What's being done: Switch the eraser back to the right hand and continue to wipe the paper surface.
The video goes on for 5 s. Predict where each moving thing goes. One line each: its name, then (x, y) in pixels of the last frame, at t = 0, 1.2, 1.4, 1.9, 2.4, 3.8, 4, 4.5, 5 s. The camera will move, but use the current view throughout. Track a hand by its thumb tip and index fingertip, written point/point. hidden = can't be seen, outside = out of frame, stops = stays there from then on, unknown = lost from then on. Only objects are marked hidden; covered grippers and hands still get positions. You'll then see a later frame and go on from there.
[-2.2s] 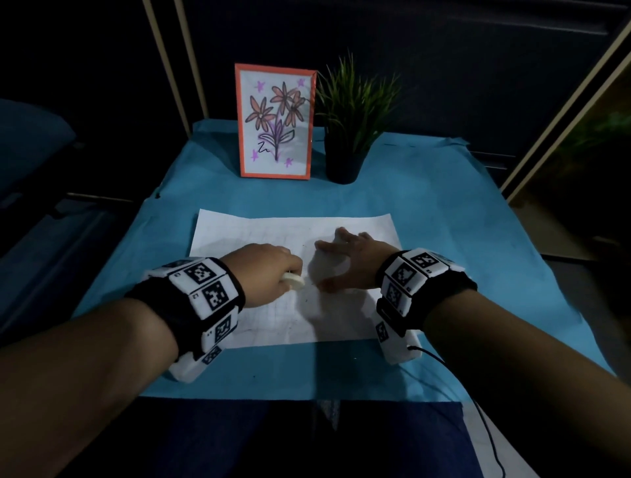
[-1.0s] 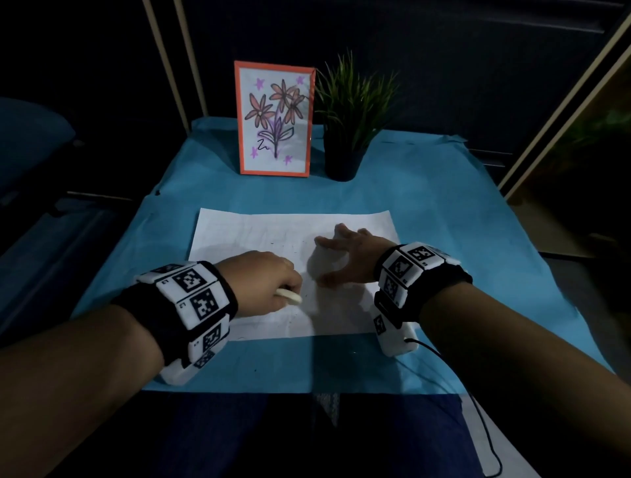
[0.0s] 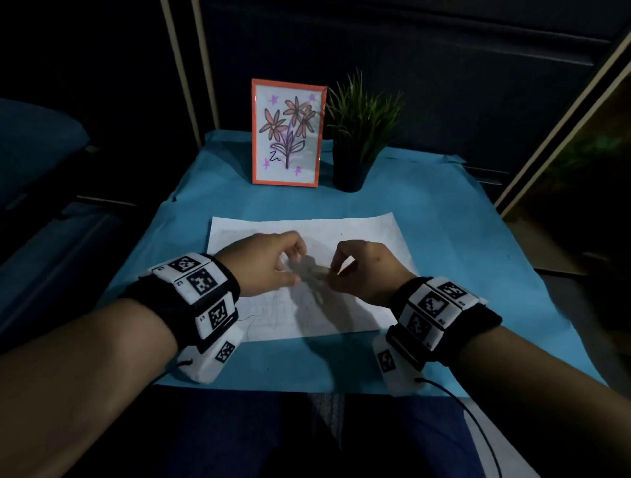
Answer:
small white eraser: (319, 273) (317, 299) (314, 303) (314, 301) (309, 314) (306, 284) (300, 302) (308, 268) (306, 281)
left hand: (302, 280)/(307, 257) (292, 323)/(296, 258) (292, 324)/(296, 259) (292, 324)/(296, 260) (293, 325)/(289, 253) (290, 331)/(290, 251) stops
right hand: (327, 279)/(335, 274) (312, 296)/(314, 298) (308, 300)/(309, 302) (309, 298)/(312, 302) (308, 312)/(315, 318) (301, 284)/(312, 289) (297, 301)/(310, 306) (304, 270)/(310, 276) (301, 280)/(316, 290)

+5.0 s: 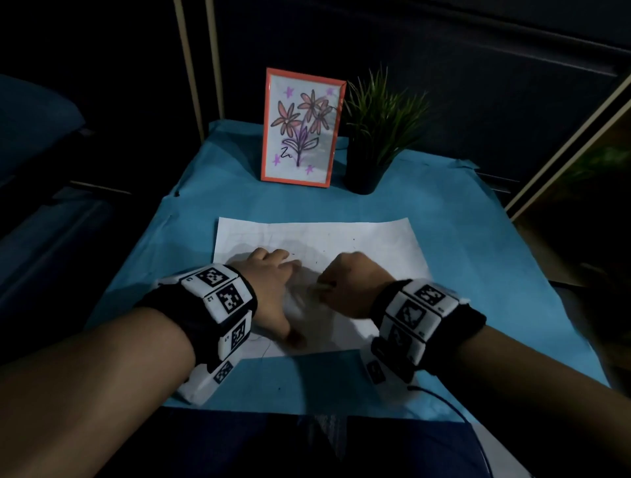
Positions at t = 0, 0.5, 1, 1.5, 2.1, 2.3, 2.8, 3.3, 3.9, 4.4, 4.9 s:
small white eraser: (319, 289) (324, 283) (332, 258) (320, 274) (325, 251) (316, 273) (326, 250) (323, 250) (323, 236) (319, 233) (320, 238)
left hand: (306, 344)/(301, 259) (291, 315)/(298, 261) (291, 313)/(302, 244) (299, 303)/(302, 247) (303, 307)/(299, 243) (297, 302)/(300, 244) (302, 305)/(294, 243) (303, 305)/(295, 245) (302, 301)/(295, 243) (304, 304)/(297, 244) (305, 284)/(296, 243)
right hand: (313, 288)/(330, 300) (322, 283)/(321, 286) (327, 258)/(330, 264) (315, 273)/(320, 278) (320, 252)/(327, 261) (310, 271)/(319, 282) (318, 250)/(329, 258) (318, 249)/(330, 259) (314, 236)/(323, 242) (311, 233)/(319, 237) (314, 237)/(323, 242)

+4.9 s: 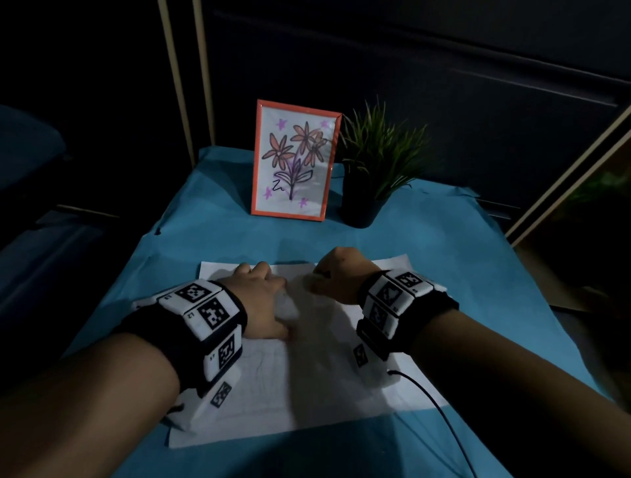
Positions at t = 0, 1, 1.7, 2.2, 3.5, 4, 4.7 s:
small white eraser: (314, 280) (309, 281) (312, 284) (310, 324) (305, 363) (309, 400) (325, 400)
left hand: (297, 337)/(288, 286) (289, 335)/(291, 282) (287, 355)/(282, 279) (286, 371)/(282, 278) (285, 409)/(284, 296) stops
right hand: (308, 279)/(318, 284) (306, 280)/(315, 290) (307, 285)/(312, 294) (308, 324)/(312, 322) (302, 369)/(300, 358) (301, 404)/(300, 389) (317, 405)/(313, 389)

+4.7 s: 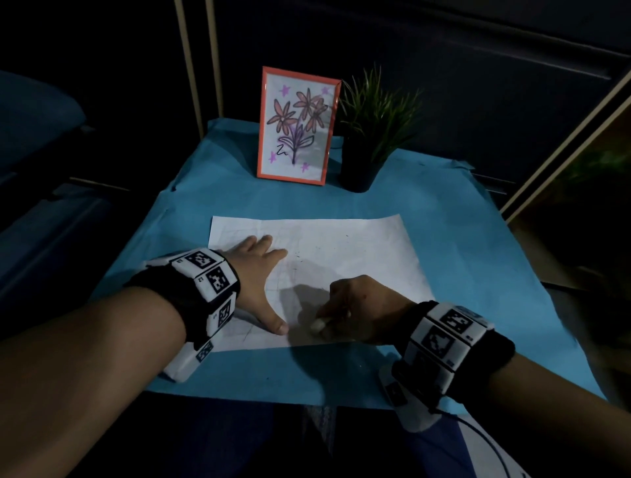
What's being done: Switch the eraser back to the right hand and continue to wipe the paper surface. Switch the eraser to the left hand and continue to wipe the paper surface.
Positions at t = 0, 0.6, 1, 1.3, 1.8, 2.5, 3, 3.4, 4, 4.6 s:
small white eraser: (319, 324) (312, 251) (300, 226) (297, 238) (298, 252) (298, 247) (299, 247) (297, 246) (298, 256) (295, 276)
left hand: (285, 332)/(283, 246) (309, 258)/(310, 222) (309, 225)/(298, 226) (305, 237)/(304, 235) (308, 250)/(302, 250) (308, 244)/(304, 243) (308, 245)/(301, 245) (309, 245)/(300, 245) (308, 253)/(303, 254) (302, 272)/(298, 274)
right hand: (312, 326)/(309, 317) (314, 257)/(313, 242) (313, 262)/(318, 227) (314, 276)/(321, 232) (315, 277)/(322, 230) (317, 278)/(324, 234) (312, 281)/(324, 235) (313, 281)/(323, 234) (313, 281)/(323, 238) (317, 295)/(317, 243)

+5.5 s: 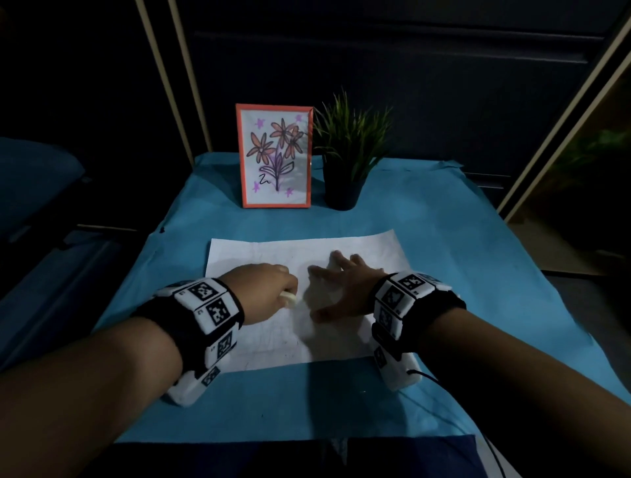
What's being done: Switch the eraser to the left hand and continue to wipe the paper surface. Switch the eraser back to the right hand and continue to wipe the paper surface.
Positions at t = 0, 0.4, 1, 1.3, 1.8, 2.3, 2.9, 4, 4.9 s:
small white eraser: (288, 298) (289, 293) (288, 306) (286, 312) (285, 326) (285, 324) (282, 341) (296, 253) (297, 246)
left hand: (293, 296)/(290, 299) (296, 290)/(291, 291) (299, 304)/(293, 305) (297, 311)/(293, 311) (292, 329)/(292, 329) (295, 326)/(291, 325) (294, 345)/(295, 341) (284, 280)/(283, 257) (282, 297)/(272, 253)
right hand: (311, 317)/(310, 265) (311, 316)/(309, 265) (312, 317)/(309, 265) (311, 317)/(310, 264) (311, 317)/(310, 265) (310, 316)/(310, 264) (311, 317)/(310, 264) (295, 257)/(305, 254) (287, 246)/(289, 246)

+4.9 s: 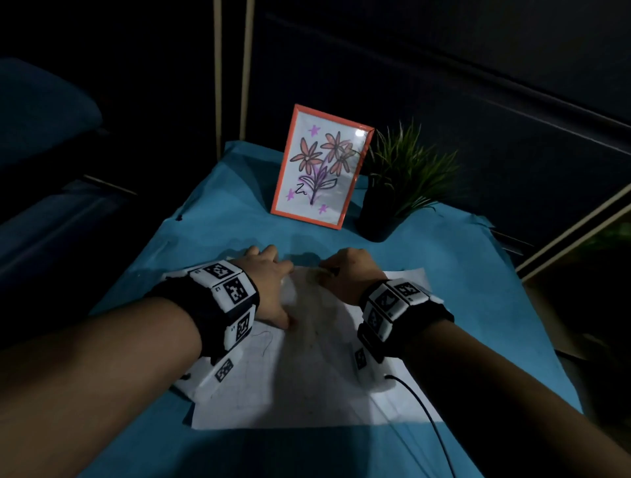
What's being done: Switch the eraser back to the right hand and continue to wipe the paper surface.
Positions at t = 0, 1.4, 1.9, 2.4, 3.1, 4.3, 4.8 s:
small white eraser: (323, 273) (316, 303) (313, 302) (308, 320) (311, 316) (306, 331) (307, 360)
left hand: (299, 328)/(294, 272) (288, 335)/(289, 277) (283, 343)/(285, 272) (282, 344)/(284, 270) (284, 345)/(279, 271) (282, 353)/(282, 274) (284, 363)/(281, 274)
right hand: (314, 271)/(314, 269) (307, 301)/(311, 302) (307, 298)/(305, 295) (304, 321)/(304, 314) (308, 319)/(305, 305) (297, 332)/(299, 323) (302, 358)/(300, 350)

